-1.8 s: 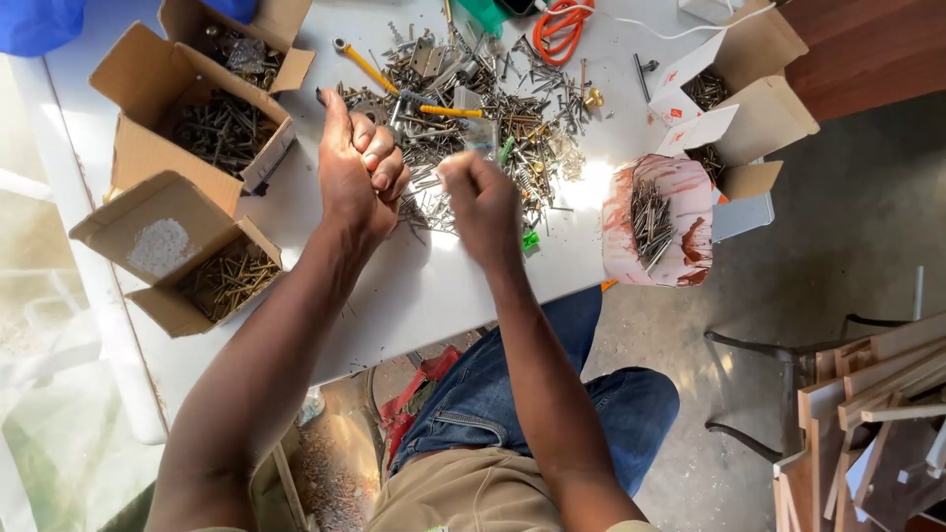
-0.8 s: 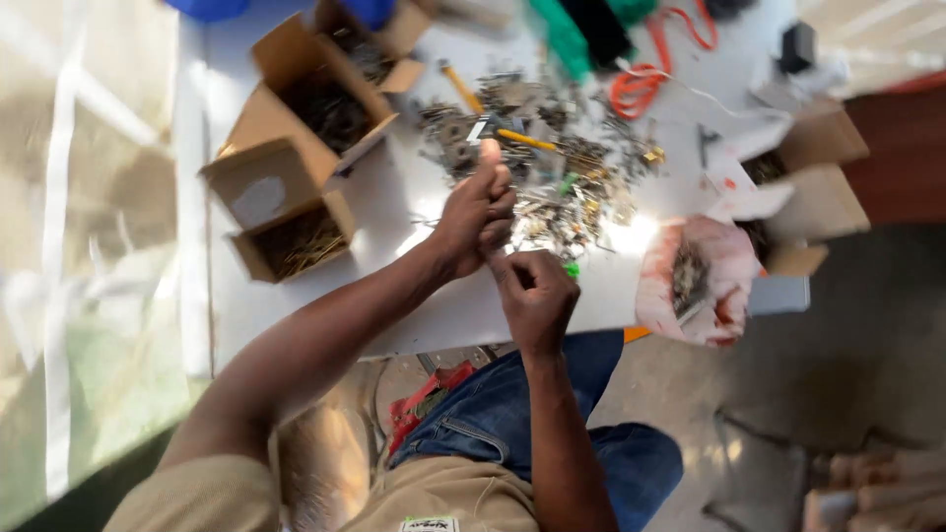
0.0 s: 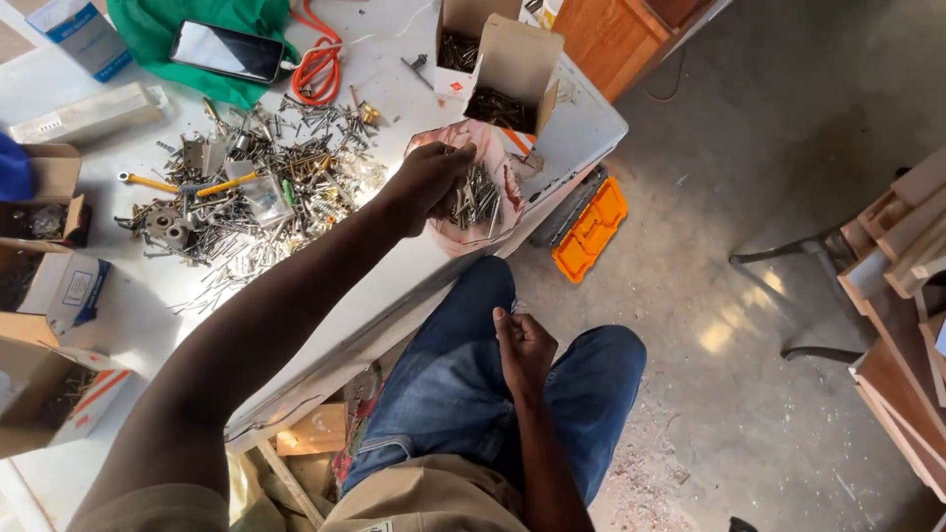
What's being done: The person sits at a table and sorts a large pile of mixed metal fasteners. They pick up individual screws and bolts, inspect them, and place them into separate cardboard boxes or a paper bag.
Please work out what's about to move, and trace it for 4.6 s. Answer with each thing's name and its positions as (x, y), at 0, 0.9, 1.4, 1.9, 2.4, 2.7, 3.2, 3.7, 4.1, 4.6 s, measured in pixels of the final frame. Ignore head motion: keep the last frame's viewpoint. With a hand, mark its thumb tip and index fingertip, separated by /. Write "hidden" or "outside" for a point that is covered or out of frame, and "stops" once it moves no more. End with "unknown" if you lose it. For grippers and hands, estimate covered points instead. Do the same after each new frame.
yellow pencil-like stick: (229, 185) (229, 185) (229, 185) (192, 172) (254, 156) (233, 163) (187, 179) (124, 200) stops
small clear plastic bag: (265, 199) (265, 199) (265, 199) (250, 180) (231, 156) (225, 164) (212, 179) (196, 199) stops
left hand: (473, 148)/(462, 170) (228, 197)/(221, 193) (82, 181)/(78, 184) (90, 180)/(88, 169) (123, 178)/(120, 173) (196, 198)/(165, 192) (169, 212)/(166, 183) (106, 183)/(105, 177) (129, 179)/(125, 174) (159, 159)/(170, 164)
right hand: (500, 310)/(496, 330) (484, 321)/(483, 338) (238, 328)/(230, 319) (218, 195)/(213, 164) (291, 157)/(275, 146) (262, 169)/(243, 155) (264, 183)/(257, 182) (181, 170)/(164, 162) (203, 181)/(200, 179) (174, 181)/(163, 172)

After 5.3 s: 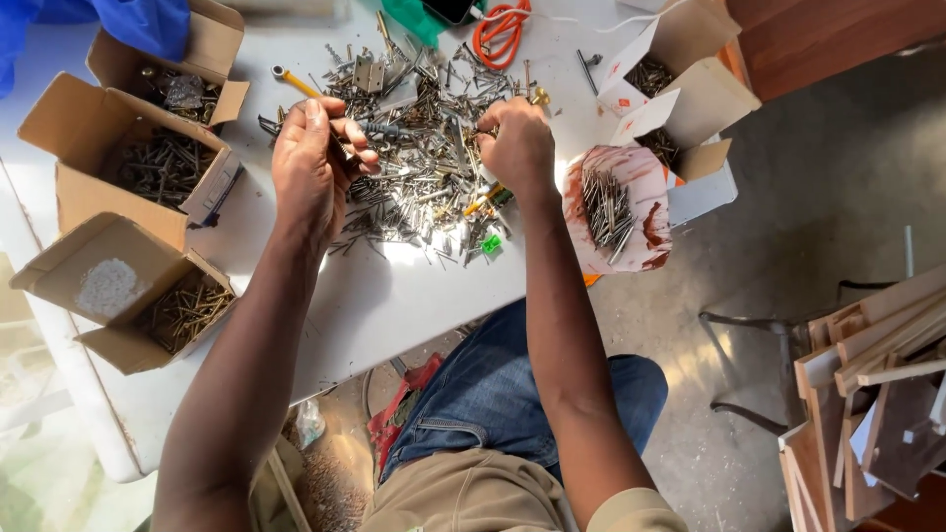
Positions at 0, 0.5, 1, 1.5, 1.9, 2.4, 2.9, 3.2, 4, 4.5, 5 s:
yellow pencil-like stick: (480, 202) (480, 202) (480, 202) (480, 202) (480, 202) (480, 202) (480, 202) (480, 202) (480, 202) (501, 161) (396, 212)
left hand: (311, 105)/(338, 106) (365, 119)/(373, 114) (308, 101)/(331, 127) (280, 95)/(313, 135) (277, 95)/(311, 121) (334, 97)/(346, 129) (307, 92)/(326, 120) (291, 86)/(310, 127) (306, 93)/(318, 137) (322, 102)/(328, 150) (403, 135)/(413, 154)
right hand: (482, 139)/(481, 130) (425, 129)/(425, 114) (464, 102)/(460, 105) (502, 118)/(490, 108) (436, 103)/(434, 105) (352, 145)/(350, 140) (465, 150)/(469, 150) (462, 135)/(466, 124) (492, 173)/(478, 143) (499, 161)/(495, 158) (387, 180)/(388, 163)

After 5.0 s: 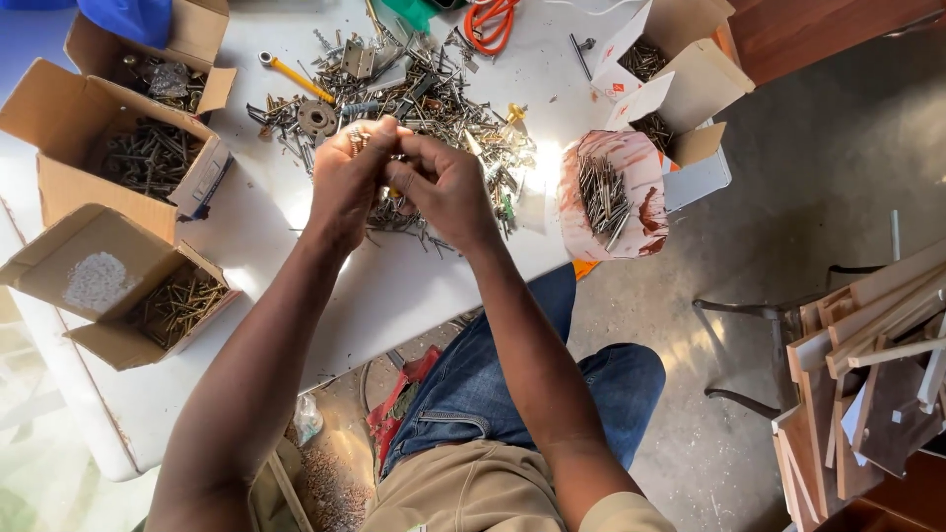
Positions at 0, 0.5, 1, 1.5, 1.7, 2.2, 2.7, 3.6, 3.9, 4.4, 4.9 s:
yellow pencil-like stick: (393, 189) (351, 171) (309, 153) (269, 136) (273, 135) hidden hidden hidden hidden hidden hidden
yellow stick with metal tip: (300, 80) (300, 80) (300, 80) (300, 80) (301, 72) (342, 79) (323, 140) hidden hidden hidden hidden
left hand: (398, 117)/(408, 137) (260, 76)/(293, 111) (233, 76)/(257, 122) (245, 104)/(276, 133) (254, 101)/(280, 131) (281, 69)/(307, 101) (289, 71)/(318, 112) (257, 72)/(289, 134) (269, 72)/(298, 134) (253, 71)/(291, 135) (269, 71)/(303, 135)
right hand: (383, 164)/(382, 147) (444, 133)/(447, 125) (459, 141)/(456, 141) (304, 85)/(317, 65) (339, 92)/(331, 81) (364, 104)/(358, 91) (475, 156)/(483, 146) (420, 190)/(428, 168) (369, 197)/(406, 152) (392, 140)/(399, 102) (378, 183)/(384, 150)

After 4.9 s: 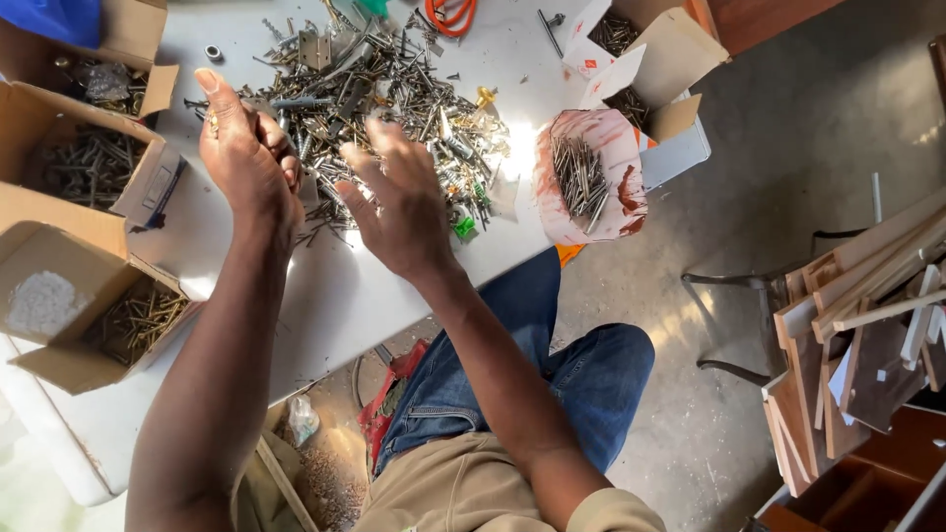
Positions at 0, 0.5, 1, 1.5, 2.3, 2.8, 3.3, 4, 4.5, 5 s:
yellow pencil-like stick: hidden hidden hidden hidden hidden hidden hidden (297, 132) (254, 118) (181, 114)
left hand: (203, 75)/(252, 141) (212, 77)/(256, 138) (215, 78)/(260, 139) (218, 78)/(261, 141) (216, 75)/(264, 145) (226, 76)/(268, 135) (218, 71)/(264, 132) (346, 93)/(346, 119) (250, 76)/(294, 146) (175, 65)/(216, 124)
right hand: (340, 185)/(344, 150) (328, 197)/(353, 137) (484, 197)/(487, 177) (456, 200)/(461, 173) (429, 152)/(452, 115) (385, 194)/(410, 144) (469, 141)/(474, 120) (390, 158)/(382, 142) (329, 165)/(337, 154) (290, 101)/(297, 40)

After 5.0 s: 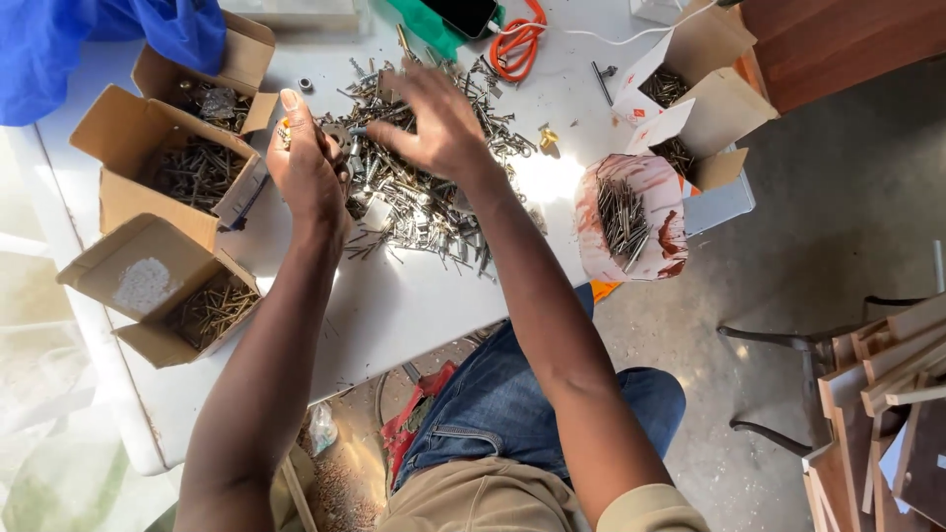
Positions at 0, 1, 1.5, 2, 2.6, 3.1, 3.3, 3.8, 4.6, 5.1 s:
yellow pencil-like stick: (284, 133) (276, 132) (277, 132) (283, 135) (287, 138) (363, 178) (382, 182) (425, 193) (610, 198) hidden
yellow stick with metal tip: hidden hidden hidden hidden hidden (366, 172) (385, 177) (429, 189) (612, 194) hidden
left hand: (287, 94)/(309, 143) (278, 93)/(300, 142) (282, 94)/(302, 146) (289, 94)/(309, 149) (299, 99)/(317, 151) (303, 114)/(352, 149) (348, 119)/(420, 129) (465, 193)/(462, 204) (358, 116)/(375, 158) (344, 112)/(351, 155)
right hand: (367, 128)/(379, 77) (380, 205)/(394, 177) (453, 161)/(470, 157) (439, 152)/(442, 131) (411, 166)/(411, 158) (389, 169)/(391, 170) (375, 172)/(378, 185) (429, 238)/(422, 249) (619, 205)/(635, 203) (469, 221)/(495, 215)

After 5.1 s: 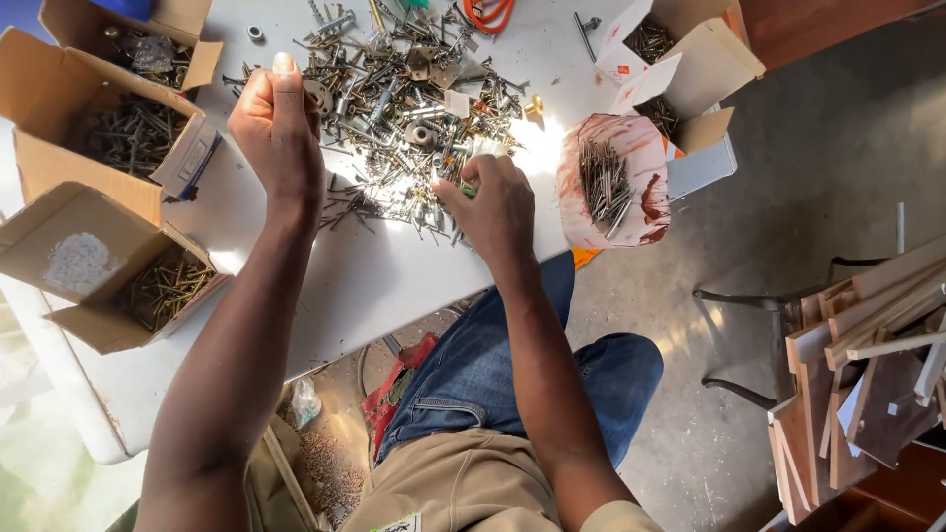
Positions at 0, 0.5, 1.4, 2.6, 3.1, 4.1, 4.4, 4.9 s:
left hand: (288, 62)/(300, 113) (283, 59)/(292, 116) (293, 64)/(302, 120) (424, 169)/(418, 157) (409, 140)/(404, 142) (348, 109)/(387, 127) (340, 102)/(386, 131) (290, 88)/(322, 129)
right hand: (439, 187)/(466, 180) (435, 150)/(444, 138) (466, 248)/(473, 237) (513, 198)/(510, 190) (452, 143)/(454, 141) (439, 123)/(436, 125) (385, 113)/(388, 108) (459, 209)/(476, 215)

